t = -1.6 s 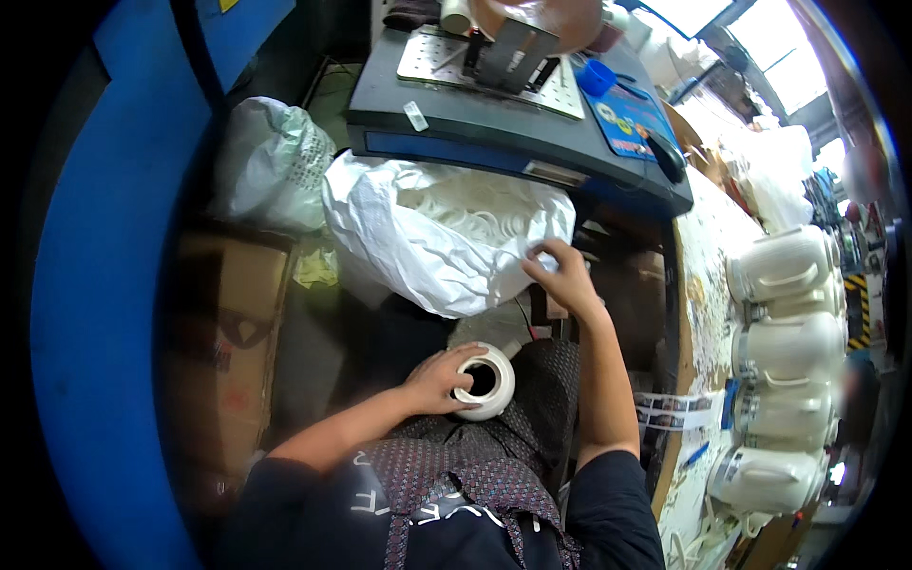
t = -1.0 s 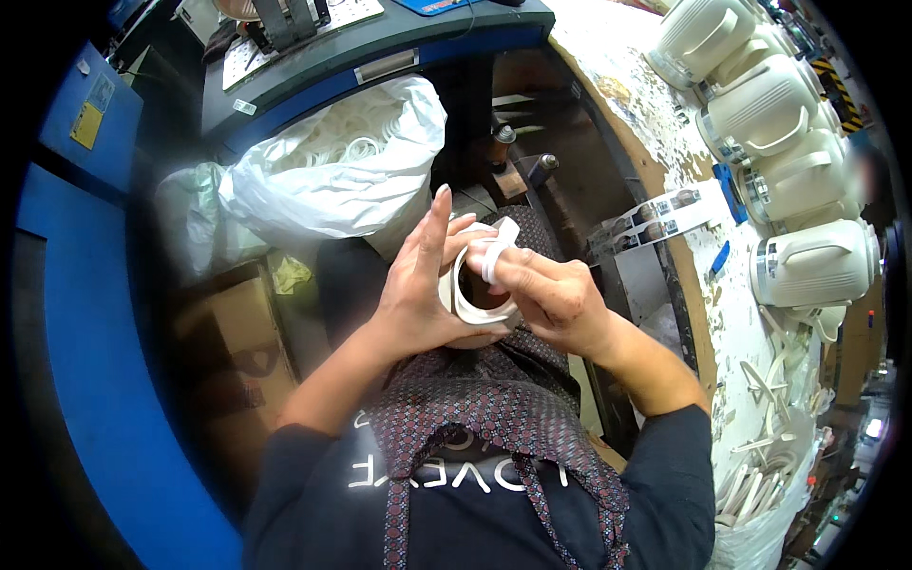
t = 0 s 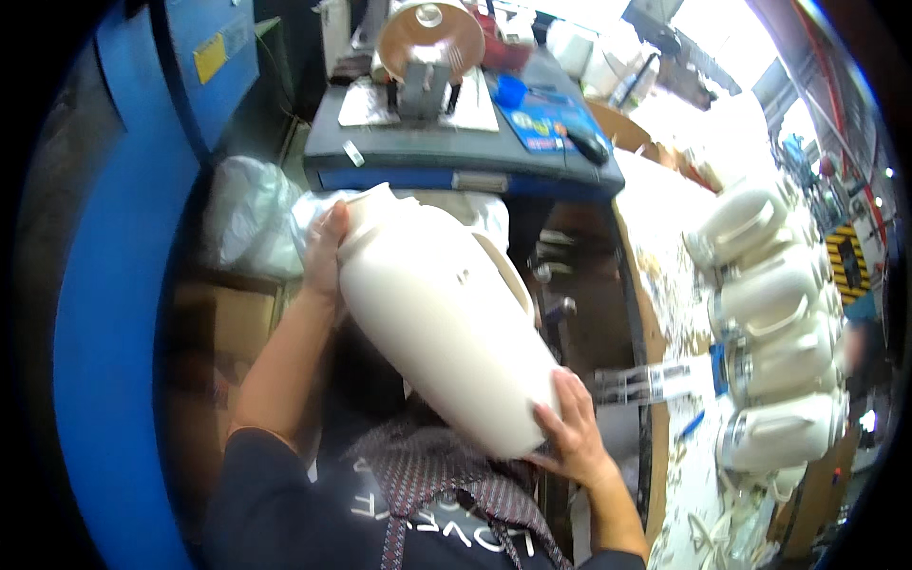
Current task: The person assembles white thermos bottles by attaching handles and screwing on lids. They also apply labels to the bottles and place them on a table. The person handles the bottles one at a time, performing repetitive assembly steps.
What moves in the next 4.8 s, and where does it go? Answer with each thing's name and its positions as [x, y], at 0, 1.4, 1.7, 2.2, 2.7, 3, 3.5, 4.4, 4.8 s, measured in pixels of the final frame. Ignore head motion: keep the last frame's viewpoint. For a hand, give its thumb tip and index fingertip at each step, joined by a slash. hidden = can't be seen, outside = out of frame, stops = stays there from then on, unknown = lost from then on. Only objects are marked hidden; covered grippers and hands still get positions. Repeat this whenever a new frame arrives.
white thermos shell: [445, 325] [419, 43] [436, 47] stops
white thermos shell: [430, 40] [223, 189] [418, 284] [457, 388] [450, 364] [428, 365] [428, 364] [418, 379] [352, 368]
left hand: [351, 206]/[393, 209] [288, 307]/[263, 268] [337, 404]/[298, 304] [336, 269]/[356, 267] [384, 239]/[392, 246] [357, 265]/[371, 266] [353, 260]/[373, 270] [351, 245]/[372, 252] [256, 266]/[283, 256]
right hand: [522, 449]/[531, 405] [397, 120]/[415, 97] [469, 334]/[478, 293] [498, 395]/[500, 374] [494, 390]/[503, 366] [493, 453]/[533, 432] [494, 463]/[532, 446] outside outside

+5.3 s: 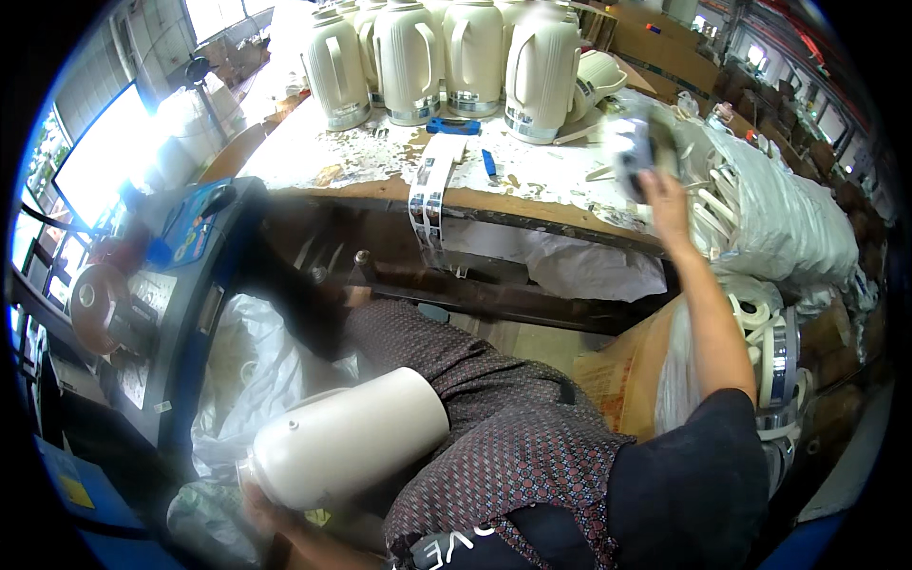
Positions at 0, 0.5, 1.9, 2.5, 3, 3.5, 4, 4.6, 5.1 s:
white thermos shell: [346, 439] [291, 499] [298, 404] [300, 417] [293, 411] [281, 416] [283, 401] [369, 407] [335, 367]
round thermos base with chrome band: [640, 154] [412, 346] [336, 297] [322, 334] [309, 317] [331, 293] [337, 296] hidden hidden
left hand: [242, 485]/[251, 458] [230, 530]/[236, 514] [254, 516]/[251, 492] [254, 503]/[256, 477] [253, 492]/[251, 463] [245, 530]/[232, 499] [235, 504]/[233, 484] [403, 427]/[392, 405] [295, 371]/[272, 379]
right hand: [641, 174]/[643, 170] [419, 288]/[415, 291] [371, 360]/[344, 301] [372, 395]/[336, 323] [357, 378]/[318, 291] [324, 300]/[320, 289] [335, 306]/[331, 278] [348, 359]/[342, 362] [619, 184]/[626, 202]

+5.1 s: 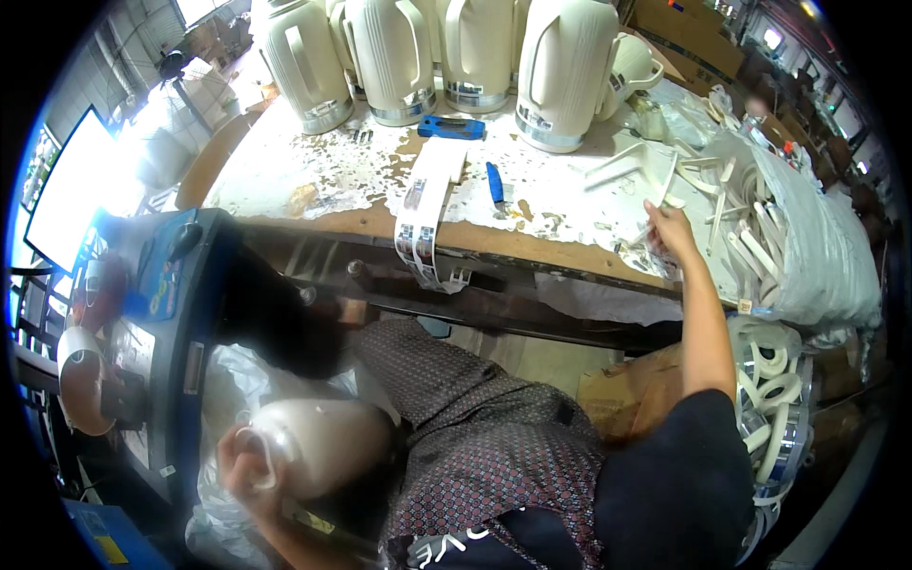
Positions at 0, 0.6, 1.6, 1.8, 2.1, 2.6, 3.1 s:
white thermos shell: [321, 446] [329, 483] [364, 450] [361, 450] [343, 471] [378, 459] [275, 499]
white U-shaped carry handle: [638, 168] [308, 231] [267, 364] [261, 387] [274, 378] [353, 324] [98, 469]
left hand: [281, 458]/[260, 463] [348, 503]/[332, 515] [297, 469]/[289, 452] [305, 477]/[296, 459] [315, 484]/[301, 456] [374, 501]/[333, 473] [152, 385]/[148, 353]
right hand: [645, 204]/[650, 224] [338, 308]/[336, 309] [317, 404]/[307, 390] [302, 443]/[285, 425] [328, 491]/[302, 473] [395, 461]/[361, 453] [336, 462]/[310, 436]

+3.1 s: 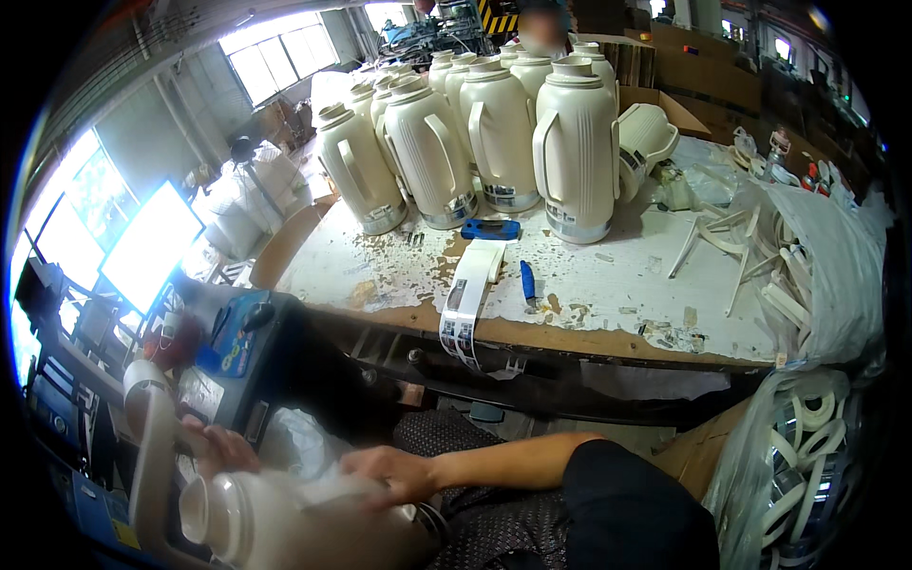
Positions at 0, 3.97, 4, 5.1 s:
white thermos shell: [306, 527] [620, 175] stops
round thermos base with chrome band: [425, 524] [602, 259] stops
white U-shaped carry handle: [152, 470] [573, 175] stops
left hand: [220, 425]/[220, 401] [397, 543]/outside [398, 518]/[329, 546] [464, 461]/[464, 444]
right hand: [362, 506]/[346, 485] [595, 308]/[599, 299] stops

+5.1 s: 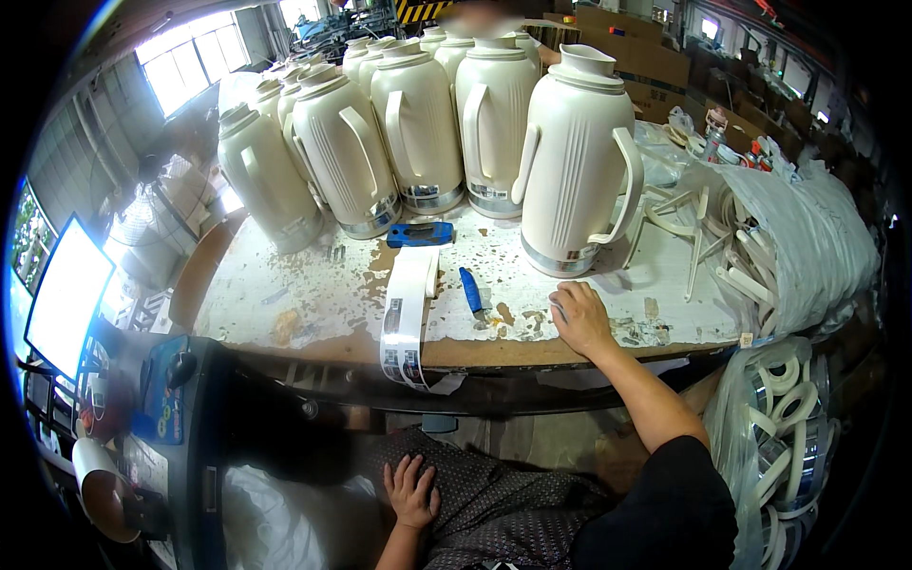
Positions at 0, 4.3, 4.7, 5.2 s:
white thermos shell: [573, 164] [589, 130] [578, 136] [578, 136]
round thermos base with chrome band: [557, 256] [568, 201] stops
right hand: [555, 308]/[556, 299] [536, 225]/[555, 200] [407, 307]/[407, 290] [408, 307]/[407, 301]

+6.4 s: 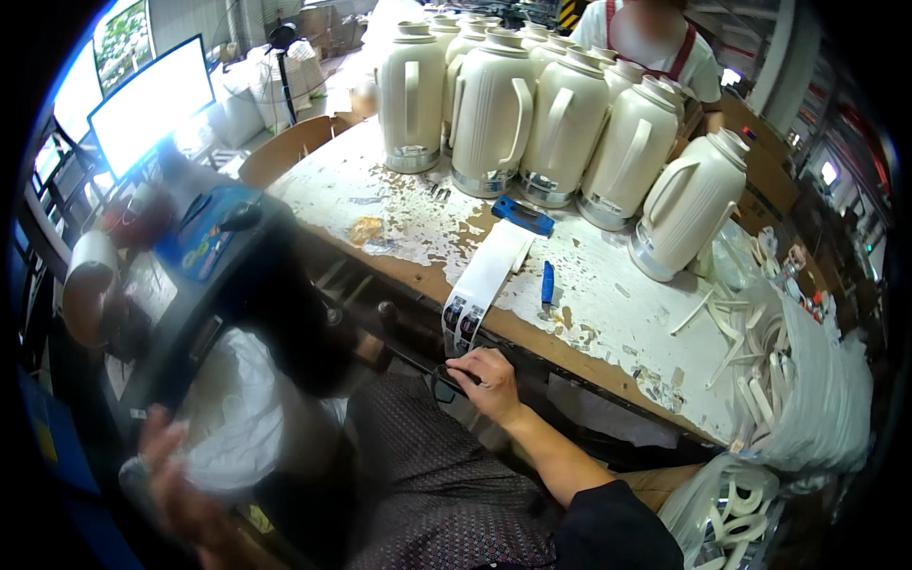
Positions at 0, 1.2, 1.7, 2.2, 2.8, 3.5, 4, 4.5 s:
small printed label sticker: [443, 382] [448, 402] [441, 407] hidden hidden hidden [366, 499] [369, 510]
white thermos shell: hidden hidden hidden hidden outside [172, 469] [318, 450] [308, 456]
left hand: [200, 503]/[174, 451] [179, 565]/[118, 506] unknown
right hand: [453, 371]/[453, 365] [449, 400]/[449, 393] [434, 406]/[436, 400] [386, 396]/[383, 392] [328, 443]/[323, 438] [182, 404]/[175, 271] [387, 501]/[367, 484] [380, 497]/[382, 495]

